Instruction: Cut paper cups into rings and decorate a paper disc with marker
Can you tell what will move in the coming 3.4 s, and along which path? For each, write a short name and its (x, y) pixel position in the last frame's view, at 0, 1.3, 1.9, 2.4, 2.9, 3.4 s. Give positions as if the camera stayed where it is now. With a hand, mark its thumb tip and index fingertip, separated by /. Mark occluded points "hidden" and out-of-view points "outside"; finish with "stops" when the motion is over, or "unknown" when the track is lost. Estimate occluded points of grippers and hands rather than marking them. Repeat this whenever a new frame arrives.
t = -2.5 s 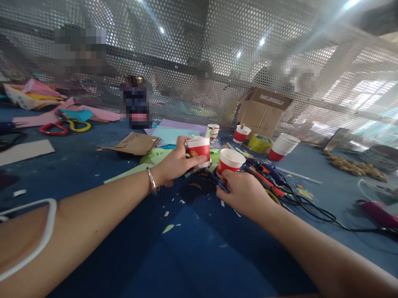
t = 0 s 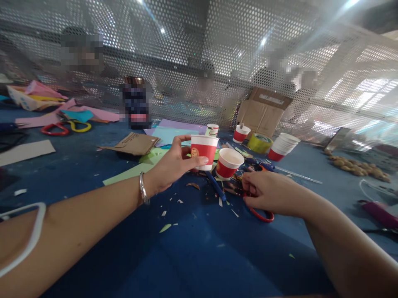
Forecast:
red and white paper cup with gold emblem: (203, 152) (193, 149) (187, 144) (194, 143) (194, 161) (194, 157)
slim craft knife: hidden (233, 185) (228, 185) (234, 175) (228, 181) (231, 179)
left hand: (207, 160)/(195, 141) (204, 171)/(186, 134) (207, 165)/(182, 130) (206, 165)/(194, 125) (197, 174)/(197, 143) (199, 171)/(195, 134)
right hand: (251, 197)/(252, 194) (227, 189)/(236, 187) (226, 191)/(230, 188) (226, 180)/(227, 174) (223, 184)/(224, 185) (224, 180)/(226, 186)

